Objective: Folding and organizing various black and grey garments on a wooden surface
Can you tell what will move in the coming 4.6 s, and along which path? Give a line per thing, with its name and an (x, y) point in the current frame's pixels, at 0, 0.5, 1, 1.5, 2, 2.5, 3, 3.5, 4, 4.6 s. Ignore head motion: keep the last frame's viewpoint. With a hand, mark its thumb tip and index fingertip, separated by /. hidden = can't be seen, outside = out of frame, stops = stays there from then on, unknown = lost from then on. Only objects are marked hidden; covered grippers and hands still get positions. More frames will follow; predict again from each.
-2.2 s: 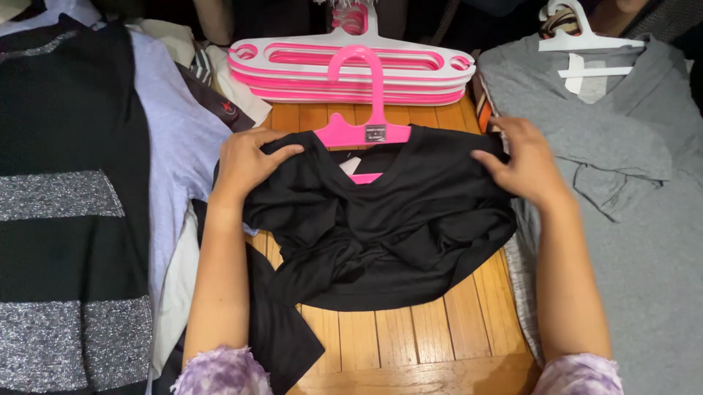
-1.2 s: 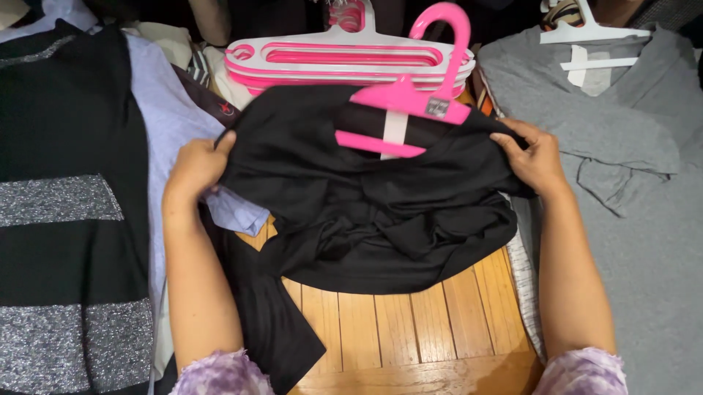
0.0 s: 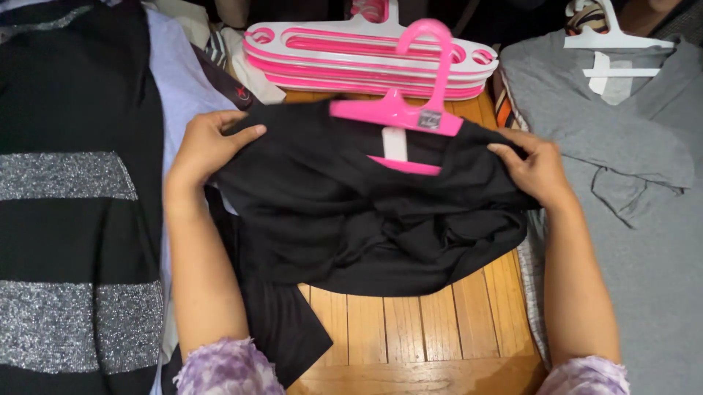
black t-shirt: (379, 208) (388, 217) (384, 221) (392, 194) (391, 211) (394, 214) (393, 210) (389, 200) (380, 185) (382, 195)
pink plastic hanger: (412, 115) (401, 132) (405, 127) (369, 88) (415, 124) (420, 124) (425, 117) (438, 100) (408, 63) (409, 104)
left hand: (262, 129)/(253, 117) (298, 119)/(302, 121) (315, 128)/(295, 121) (279, 113)/(265, 113) (313, 123)/(305, 117) (317, 125)/(310, 115) (320, 121)/(314, 114) (287, 121)/(282, 115) (222, 118)/(220, 113) (271, 178)/(236, 167)
right hand: (491, 146)/(493, 132) (478, 153)/(478, 138) (476, 148)/(477, 134) (573, 119)/(569, 132) (491, 135)/(491, 129) (499, 138)/(498, 134) (484, 151)/(502, 108) (509, 130)/(511, 117) (479, 87)/(487, 78) (517, 125)/(535, 109)

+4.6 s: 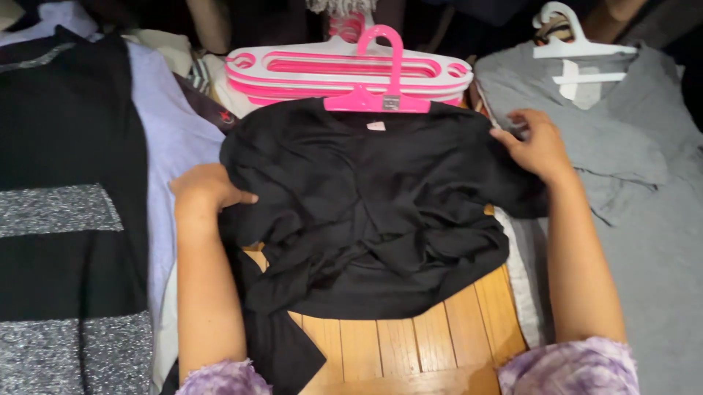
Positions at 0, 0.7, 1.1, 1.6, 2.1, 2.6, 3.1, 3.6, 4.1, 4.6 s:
black t-shirt: (368, 208) (372, 212) (373, 216) (371, 213) (384, 204) (386, 204) (390, 202) (383, 202) (385, 204) (387, 206)
left hand: (256, 197)/(221, 189) (185, 119)/(190, 127) (262, 180)/(257, 155) (277, 227)/(286, 211) (206, 158)/(209, 141) (225, 136)/(254, 159) (246, 139)/(237, 163) (196, 130)/(192, 123) (250, 192)/(228, 203) (162, 127)/(171, 125)
right hand: (494, 133)/(511, 117) (556, 130)/(556, 130) (548, 162)/(563, 154) (484, 202)/(494, 207) (574, 126)/(567, 130) (502, 184)/(510, 191) (535, 158)/(531, 168) (556, 140)/(554, 145) (512, 200)/(514, 200) (633, 141)/(620, 149)

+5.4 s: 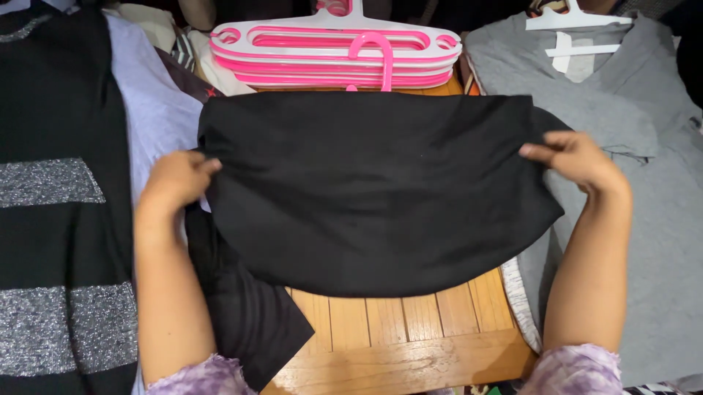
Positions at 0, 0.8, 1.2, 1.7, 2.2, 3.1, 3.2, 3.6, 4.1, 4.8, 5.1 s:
black t-shirt: (373, 192) (365, 193) (370, 186) (366, 187) (363, 192) (363, 247) (363, 237) (367, 211) (391, 204) (393, 186) (391, 191)
left hand: (217, 163)/(203, 181) (235, 164)/(225, 163) (208, 148)/(209, 144) (212, 160)/(199, 159) (240, 176)/(227, 167) (62, 267)/(96, 280) (94, 234)/(109, 234) (227, 203)/(212, 180) (385, 136)/(386, 126) (428, 92)/(437, 79) (491, 103)/(498, 92)
right hand: (521, 149)/(547, 158) (514, 157)/(527, 143) (535, 137)/(536, 130) (551, 120)/(560, 131) (485, 189)/(492, 188) (678, 251)/(660, 253) (615, 252)/(615, 238) (506, 215)/(514, 205) (548, 152)/(551, 164) (622, 142)/(645, 147) (596, 160)/(595, 172)

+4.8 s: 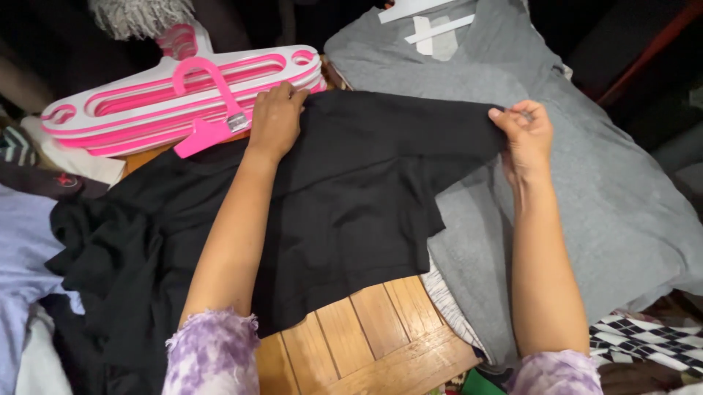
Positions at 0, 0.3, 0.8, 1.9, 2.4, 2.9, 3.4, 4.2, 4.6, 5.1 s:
black t-shirt: (297, 214) (295, 220) (262, 232) (272, 224) (274, 237) (295, 235) (282, 245) (266, 240) (268, 229) (368, 171)
pink plastic hanger: (223, 128) (223, 128) (223, 128) (223, 128) (223, 128) (223, 128) (223, 128) (223, 133) (225, 121) (332, 65)
left hand: (301, 109)/(306, 95) (362, 106)/(365, 93) (422, 128)/(415, 112) (451, 153)/(433, 153) (442, 210)/(444, 206) (223, 154)/(221, 148) (178, 181)/(159, 166) (160, 187)/(147, 185) (160, 180)/(150, 181) (254, 114)/(245, 109)
right hand: (494, 109)/(516, 108) (477, 133)/(484, 142) (455, 137)/(465, 130) (465, 158)/(466, 158) (447, 170)/(477, 174) (457, 144)/(459, 136) (364, 218)/(359, 198) (349, 249)/(373, 226) (358, 182)/(368, 165) (510, 118)/(528, 100)

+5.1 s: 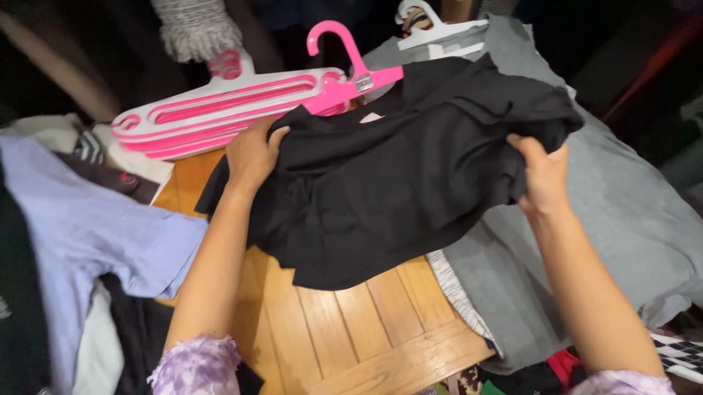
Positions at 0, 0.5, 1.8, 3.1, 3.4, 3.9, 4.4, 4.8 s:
black t-shirt: (384, 176) (465, 116) (460, 109) (479, 156) (474, 175) (497, 194) (489, 198) (516, 204)
pink plastic hanger: (355, 87) (444, 34) (435, 52) stops
left hand: (286, 126)/(278, 123) (377, 67)/(371, 64) (448, 177)/(453, 168) (540, 273)/(549, 260) (561, 303)/(567, 289) (584, 336)/(591, 323) (578, 371)/(577, 364) (488, 195)/(487, 173)
right hand: (509, 128)/(525, 113) (602, 78)/(615, 55) (512, 131)/(512, 127) (643, 232)/(654, 236) (646, 234)/(668, 231) (677, 218)/(682, 222) outside (549, 178)/(557, 167)

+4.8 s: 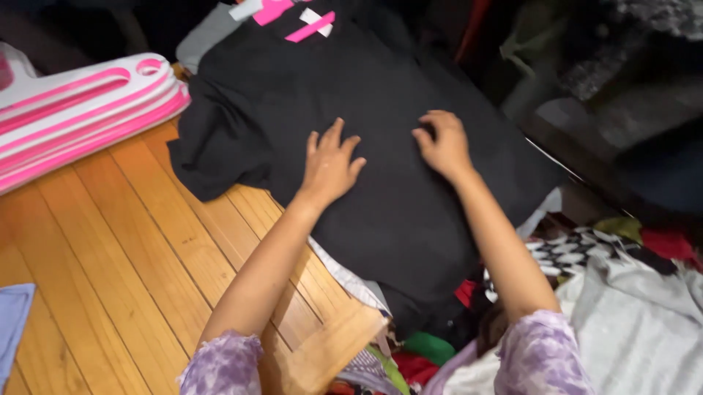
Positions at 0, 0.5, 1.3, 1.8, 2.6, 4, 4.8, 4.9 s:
black t-shirt: (390, 165) (365, 141) (360, 141) (372, 140) (372, 136) (384, 146) (380, 141) (380, 141)
pink plastic hanger: (280, 7) (280, 7) outside outside stops
left hand: (363, 162)/(357, 139) (238, 66)/(225, 65) (209, 26)/(187, 30) (222, 65)/(214, 44) (147, 150)/(150, 154) (219, 64)/(206, 37) (215, 80)/(187, 58) (220, 81)/(193, 56)
right hand: (416, 131)/(421, 119) (314, 48)/(312, 30) (290, 13)/(289, 4) (282, 46)/(287, 33) (220, 198)/(217, 177) (303, 145)/(299, 141) (276, 49)/(281, 33) (276, 46)/(283, 32)

